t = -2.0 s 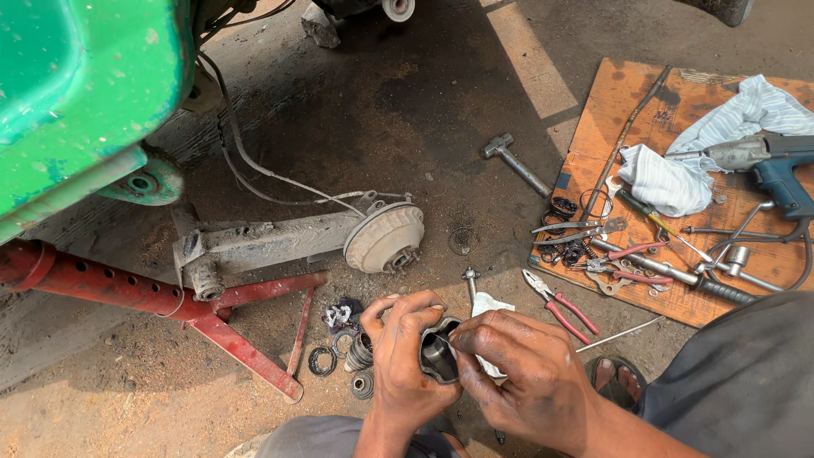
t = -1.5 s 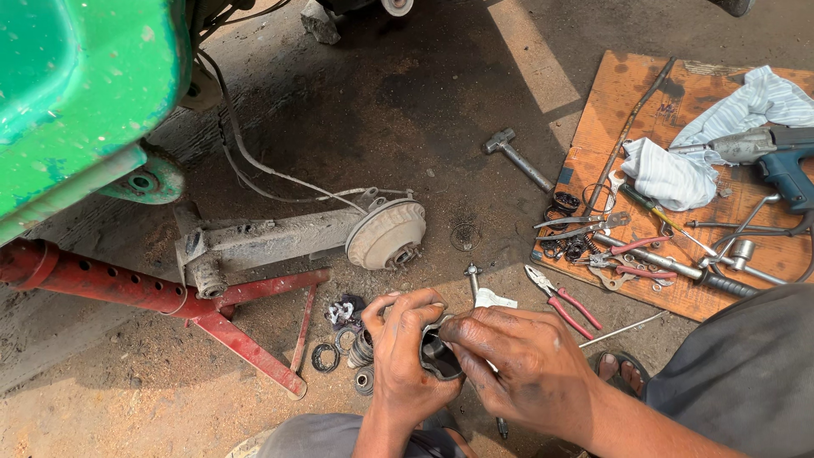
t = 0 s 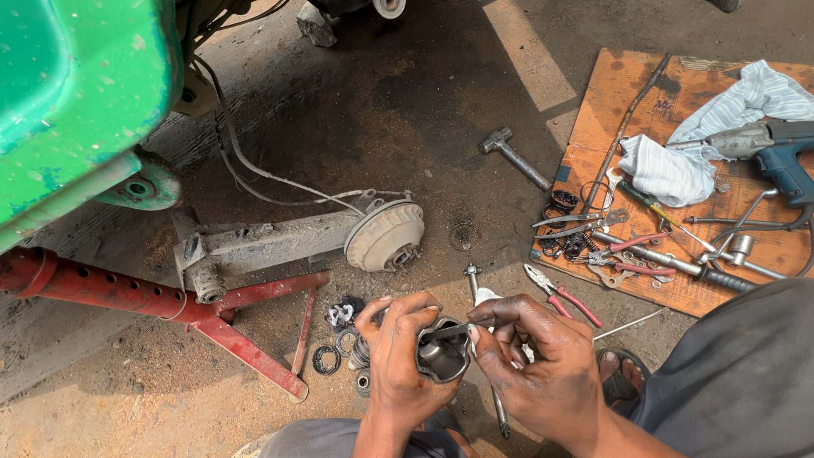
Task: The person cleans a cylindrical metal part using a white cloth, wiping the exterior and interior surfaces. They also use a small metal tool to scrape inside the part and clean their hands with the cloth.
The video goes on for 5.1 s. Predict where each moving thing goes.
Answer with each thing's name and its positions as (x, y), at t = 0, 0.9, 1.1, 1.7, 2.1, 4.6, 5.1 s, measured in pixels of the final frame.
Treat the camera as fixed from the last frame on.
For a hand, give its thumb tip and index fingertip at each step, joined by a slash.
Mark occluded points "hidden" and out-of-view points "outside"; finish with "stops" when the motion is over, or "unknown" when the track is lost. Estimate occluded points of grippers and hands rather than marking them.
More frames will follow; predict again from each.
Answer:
cylindrical metal joint housing: (443, 352) (233, 379) outside outside outside outside outside
small flat metal scraper: (455, 329) (506, 272) (451, 325) (407, 320) (414, 324) hidden hidden
left hand: (460, 351)/(433, 316) (299, 341)/(224, 351) (209, 418)/outside outside outside outside outside
right hand: (474, 337)/(474, 321) (516, 271)/(516, 265) (456, 320)/(453, 323) (418, 329)/(415, 329) (431, 332)/(427, 339) unknown

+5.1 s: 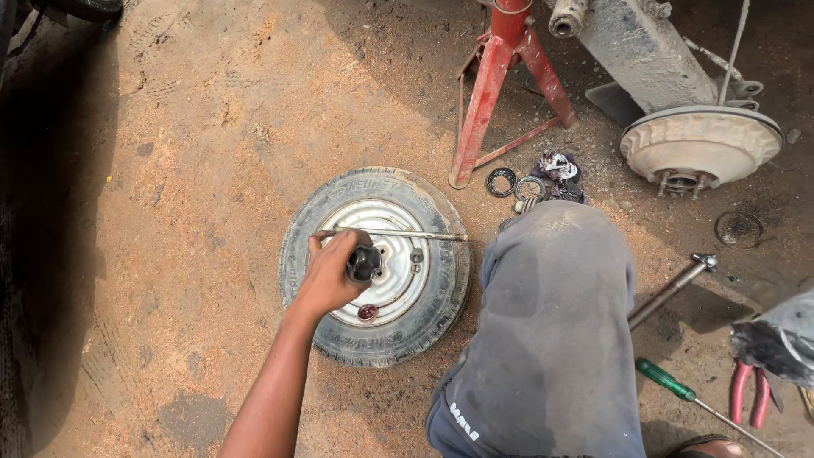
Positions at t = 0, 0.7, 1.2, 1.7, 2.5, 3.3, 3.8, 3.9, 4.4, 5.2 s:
cylindrical metal joint housing: (362, 263) (383, 268) hidden hidden hidden hidden hidden hidden hidden hidden
grease-stained white cloth: hidden outside outside (727, 358) (790, 363) (705, 297) (697, 307) (706, 293) (693, 317) (710, 414)
red-handled pointed pliers: outside outside outside outside outside outside outside outside outside (778, 434)
left hand: (371, 282)/(366, 248) (408, 215)/(402, 187) outside/(807, 354) (729, 317)/(716, 315) (663, 365)/(674, 367) (660, 290)/(666, 290) (659, 290)/(681, 284) (678, 304)/(693, 293) (683, 315)/(697, 320) (739, 401)/(739, 396)

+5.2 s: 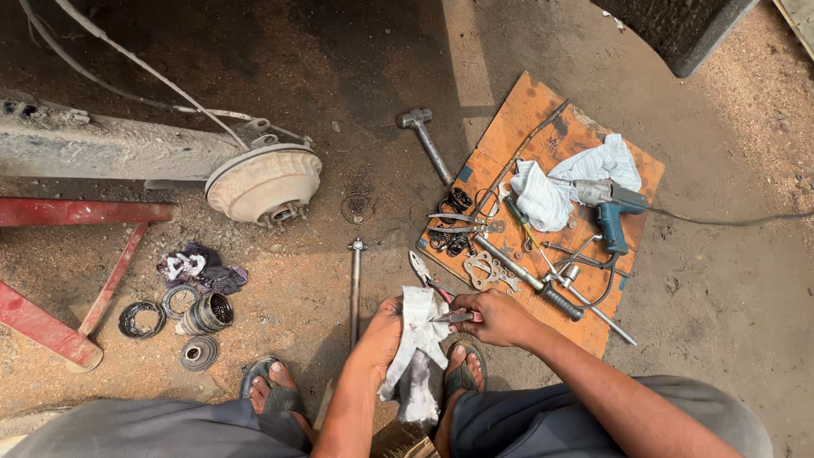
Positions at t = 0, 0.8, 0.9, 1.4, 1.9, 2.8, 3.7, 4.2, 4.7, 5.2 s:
grease-stained white cloth: (417, 350) (395, 307) (396, 297) (411, 298) (358, 297) (391, 302) (380, 306) (372, 295) (379, 301) (384, 293)
red-handled pointed pliers: (453, 316) (523, 280) (529, 281) (549, 268) stops
thin metal circlip: hidden hidden hidden (457, 230) (423, 283) (426, 274) (424, 269) (417, 278) (414, 282) (433, 286)
left hand: (426, 312)/(426, 304) (390, 295)/(390, 279) (394, 292)/(390, 273) (398, 277)/(406, 272) (410, 288)/(406, 282) (411, 293)/(412, 281) (413, 294)/(412, 288) (410, 293)/(401, 281) (403, 291)/(402, 285) (416, 298)/(409, 282)
right hand: (459, 335)/(453, 308) (514, 284)/(525, 296) (521, 280)/(532, 292) (469, 237)/(469, 225) (435, 294)/(430, 281) (433, 282)/(432, 286) (434, 279)/(431, 273) (427, 291)/(426, 278) (421, 293)/(417, 277) (441, 290)/(437, 282)

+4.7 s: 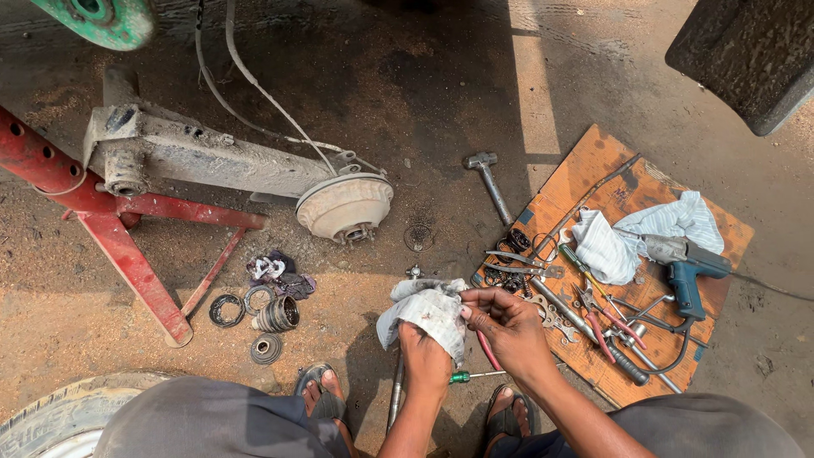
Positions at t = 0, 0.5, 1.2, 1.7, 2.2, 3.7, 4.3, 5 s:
grease-stained white cloth: (426, 314) (432, 309) (419, 306) (433, 325) (402, 301) (403, 314) (422, 294) (438, 311)
thin metal circlip: (460, 303) (477, 309) (479, 301) (474, 314) hidden hidden hidden hidden
small metal roller ring: hidden hidden hidden hidden hidden (492, 259) (462, 326) hidden
left hand: (449, 308)/(449, 303) (461, 318)/(455, 302) (445, 306)/(446, 294) (461, 334)/(463, 317) (428, 313)/(396, 280) (396, 303)/(396, 290) (438, 308)/(425, 289) (451, 328)/(448, 320)
right hand: (466, 314)/(464, 299) (485, 314)/(482, 306) (483, 300)/(483, 306) (475, 330)/(482, 326) (528, 304)/(525, 307) (489, 261)/(499, 259) (468, 324)/(463, 304) (472, 309)/(465, 300)

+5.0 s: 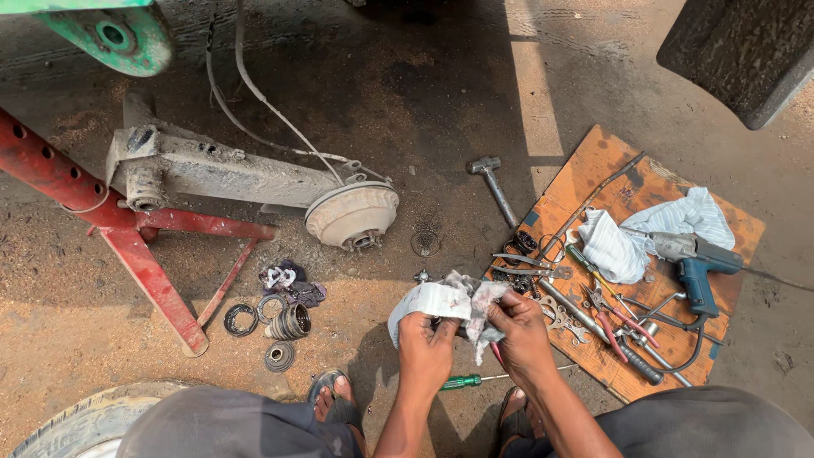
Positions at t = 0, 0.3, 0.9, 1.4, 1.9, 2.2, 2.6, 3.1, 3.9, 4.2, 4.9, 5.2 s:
grease-stained white cloth: (448, 307) (454, 309) (458, 304) (456, 295) (456, 298) (464, 299) (453, 300) (432, 298) (460, 296) (446, 299) (446, 302) (452, 311)
small metal roller ring: hidden hidden hidden hidden hidden hidden hidden hidden (459, 310) (458, 301) (469, 322) (475, 333)
left hand: (460, 321)/(457, 314) (456, 305)/(450, 301) (452, 311)/(447, 308) (478, 320)/(469, 301) (447, 303)/(450, 305) (475, 316)/(468, 306) (445, 298)/(444, 303) (445, 302)/(443, 302) (461, 318)/(451, 290) (460, 317)/(448, 290) (458, 315)/(465, 297) (428, 304)/(437, 280)
right hand: (481, 304)/(473, 296) (470, 322)/(470, 299) (470, 318)/(464, 297) (480, 300)/(480, 297) (462, 313)/(460, 304) (481, 303)/(478, 300) (451, 334)/(456, 314) (462, 313)/(454, 312) (488, 315)/(481, 299) (499, 306)/(493, 277) (478, 303)/(477, 293) (467, 316)/(467, 303)

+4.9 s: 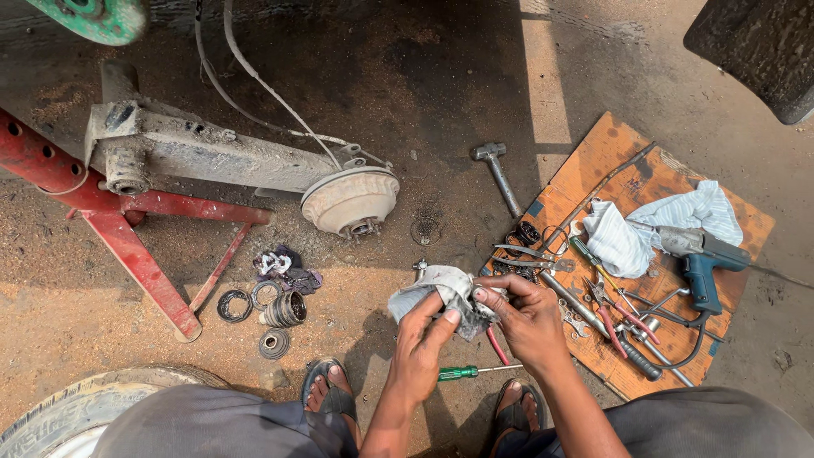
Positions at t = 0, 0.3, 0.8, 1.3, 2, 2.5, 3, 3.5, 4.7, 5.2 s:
grease-stained white cloth: (443, 298) (448, 307) (406, 334) (436, 297) (410, 310) (434, 305) (426, 311) (425, 320) (429, 328) (418, 302)
small metal roller ring: (466, 320) (471, 331) (482, 353) (472, 303) (473, 297) (467, 303) (461, 308) (456, 313) (470, 296) (473, 294)
left hand: (454, 313)/(462, 294) (423, 299)/(434, 274) (378, 293)/(390, 277) (458, 312)/(456, 290) (456, 312)/(444, 295) (462, 316)/(460, 304) (444, 308)/(439, 299) (430, 308)/(427, 298) (419, 302)/(425, 292) (461, 321)/(452, 299)
right hand: (475, 299)/(475, 288) (464, 312)/(464, 298) (487, 349)/(479, 336) (475, 316)/(478, 307) (474, 301)/(472, 284) (470, 305)/(473, 300) (456, 320)/(454, 295) (448, 325)/(449, 304) (476, 305)/(471, 299) (478, 301)/(469, 295)

